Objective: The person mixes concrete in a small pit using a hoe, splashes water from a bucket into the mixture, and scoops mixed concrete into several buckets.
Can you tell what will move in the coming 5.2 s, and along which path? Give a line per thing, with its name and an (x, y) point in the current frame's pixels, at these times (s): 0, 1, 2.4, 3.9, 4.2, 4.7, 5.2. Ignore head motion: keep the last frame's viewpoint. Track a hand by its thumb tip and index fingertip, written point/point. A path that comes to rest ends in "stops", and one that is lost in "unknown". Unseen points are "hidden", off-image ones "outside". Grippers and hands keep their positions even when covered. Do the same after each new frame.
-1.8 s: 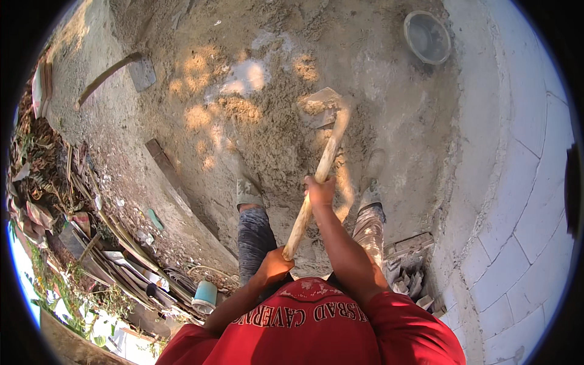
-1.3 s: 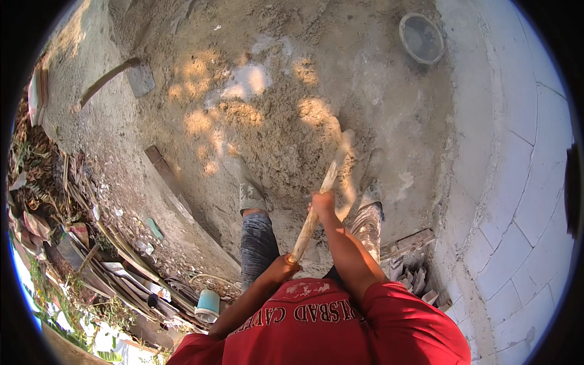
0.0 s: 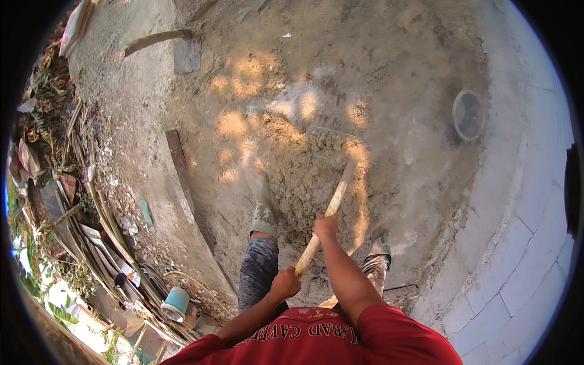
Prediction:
hoe with pale wooden handle: (339, 193) (302, 147) (336, 268) (429, 204) (391, 223) (362, 239) (160, 238)
left hand: (297, 279)/(292, 274) (301, 244)/(298, 240) (266, 342)/(257, 335) (366, 253)/(364, 246) (334, 278)/(331, 271) (265, 306)/(266, 298) (238, 281)/(240, 289)
right hand: (323, 215)/(335, 213) (294, 172)/(307, 165) (303, 287)/(315, 285) (406, 207)/(404, 208) (366, 231)/(364, 233) (337, 239)/(347, 237) (326, 105)/(334, 104)

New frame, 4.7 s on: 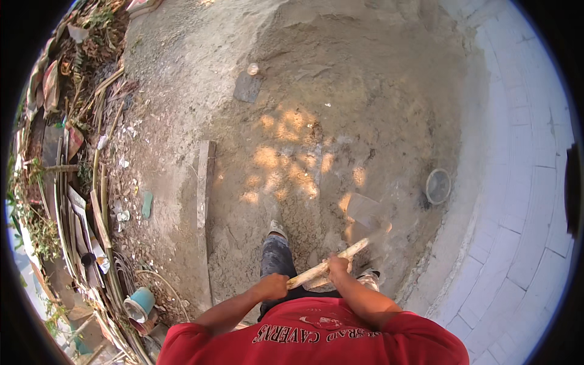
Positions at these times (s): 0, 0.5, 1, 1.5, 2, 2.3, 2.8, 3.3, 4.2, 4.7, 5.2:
hoe with pale wooden handle: (352, 250) (245, 220) (297, 349) (379, 332) (390, 335) (371, 313) (319, 283) (357, 297) (361, 301) (321, 283) (308, 274)
small gray bucket: (437, 187) (437, 187) (437, 187) (437, 187) (437, 187) (437, 187) (437, 187) (437, 187) (437, 187) (437, 187) (431, 176)
left hand: (285, 291)/(284, 287) (291, 253)/(290, 260) (333, 321)/(337, 321) (379, 325)/(383, 328) (419, 312)/(419, 312) (425, 311)/(421, 307) (385, 288)/(376, 284) (394, 331)/(392, 329) (373, 353)/(370, 351) (372, 340)/(368, 342) (350, 304)/(342, 302)
right hand: (331, 255)/(337, 257) (344, 167)/(348, 167) (291, 127)/(293, 126) (396, 163)/(393, 158) (387, 274)/(389, 265) (353, 294)/(358, 291) (317, 277)/(321, 272) (359, 304)/(362, 301) (354, 308)/(359, 304) (416, 219)/(416, 224) (429, 189)/(430, 187)

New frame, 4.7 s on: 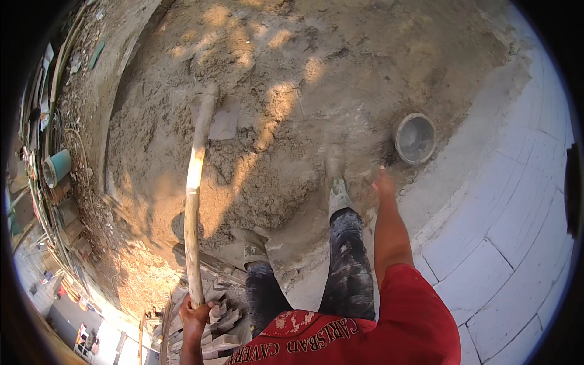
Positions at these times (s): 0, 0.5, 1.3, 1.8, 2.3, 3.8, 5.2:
hoe with pale wooden handle: (195, 166) (189, 146) (173, 163) (186, 158) (227, 162) (198, 218) (278, 193)
small gray bucket: (415, 139) (429, 136) (270, 139) (384, 121) (397, 133) stops
left hand: (210, 299)/(203, 297) (201, 213)/(194, 204) (213, 143)/(217, 136) (193, 209)/(195, 202) (256, 241)/(251, 242) (170, 289)/(166, 283) (269, 281)/(269, 276)
right hand: (382, 167)/(380, 176) (418, 151)/(419, 153) (314, 156)/(322, 143) (391, 140)/(396, 143) (224, 180)/(225, 181) (185, 226)/(186, 230) (266, 206)/(275, 205)

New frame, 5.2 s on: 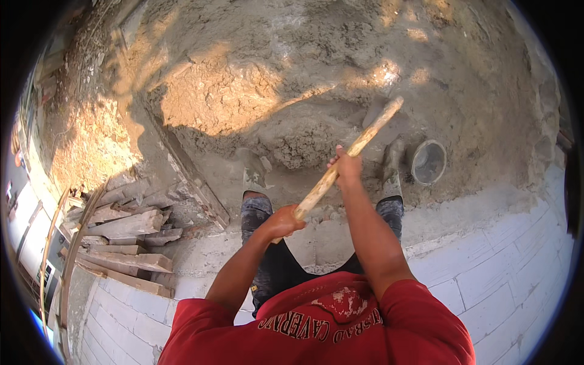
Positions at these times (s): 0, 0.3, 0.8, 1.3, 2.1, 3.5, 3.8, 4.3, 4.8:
hoe with pale wooden handle: (360, 144) (335, 162) (229, 143) (441, 78) (469, 37) outside (336, 7) (334, 30) outside
left hand: (302, 225)/(297, 219) (304, 211)/(301, 209) (135, 227)/(135, 210) (380, 182)/(362, 162) (460, 54)/(453, 52) (220, 45)/(211, 46) (303, 105)/(286, 99) (334, 87)/(326, 92) (336, 93)/(320, 91)
right hand: (335, 147)/(341, 151) (330, 158)/(329, 159) (206, 144)/(206, 147) (414, 80)/(415, 84) (457, 31)/(458, 36) outside (315, 8)/(325, 14) (324, 41)/(328, 43) (329, 4)/(337, 8)

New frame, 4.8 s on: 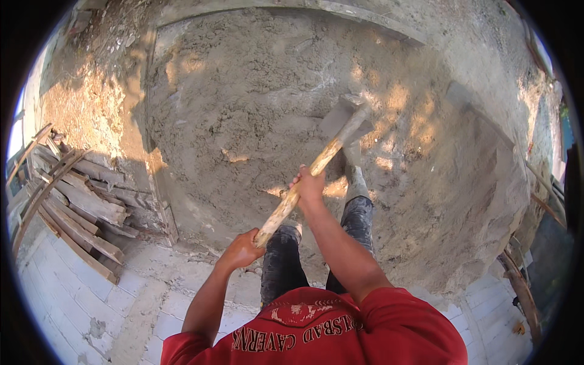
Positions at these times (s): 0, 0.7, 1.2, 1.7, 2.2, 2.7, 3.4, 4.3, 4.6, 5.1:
hoe with pale wooden handle: (321, 162) (292, 129) (228, 124) (308, 137) (403, 88) (362, 157) (306, 237) (234, 253) (221, 219) (200, 203)
left hand: (268, 248)/(263, 238) (257, 258)/(249, 248) (349, 203)/(341, 203) (401, 188)/(392, 185) (379, 261)/(380, 261) (414, 286)/(415, 286) (347, 305)/(348, 301) (328, 274)/(323, 275) (330, 269)/(326, 271) (325, 272)/(324, 275)
right hand: (306, 165)/(312, 167) (274, 143)/(277, 144) (246, 168)/(254, 163) (316, 149)/(318, 144) (420, 107)/(424, 106) (458, 202)/(463, 197) (349, 227)/(353, 223) (242, 254)/(244, 247) (228, 216)/(225, 206) (210, 205)/(207, 191)

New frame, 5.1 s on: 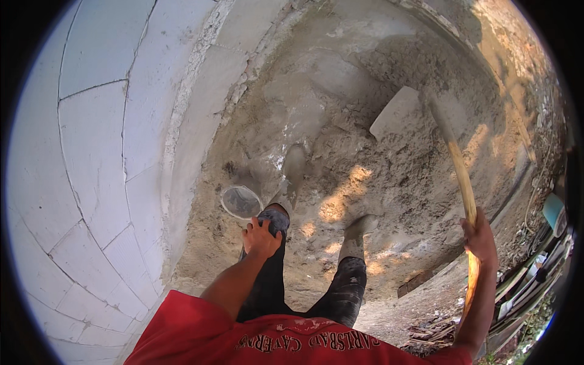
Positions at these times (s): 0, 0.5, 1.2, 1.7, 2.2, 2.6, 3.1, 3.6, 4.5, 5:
hoe with pale wooden handle: (459, 164) (340, 86) (417, 157) (483, 247) (414, 313) (327, 330) (289, 330) (314, 298) (314, 310) (302, 324)
small gray bucket: (241, 202) (241, 202) (241, 202) (241, 202) (241, 202) (241, 202) (241, 202) (241, 202) (294, 237) (401, 302)
left hand: (278, 231)/(265, 220) (276, 231)/(264, 219) (284, 243)/(275, 232) (272, 301)/(272, 297) (271, 277)/(273, 275) (262, 206)/(262, 200) (270, 263)/(271, 256) (261, 202)/(270, 197) (273, 226)/(275, 217) (390, 295)/(396, 281)
right hand: (464, 220)/(470, 213) (344, 106)/(351, 104) (430, 190)/(437, 182) (466, 278)/(474, 273) (404, 319)/(406, 318) (313, 335)/(316, 332) (276, 331)/(275, 331) (298, 309)/(301, 313) (297, 322)/(297, 323) (286, 324)/(282, 324)

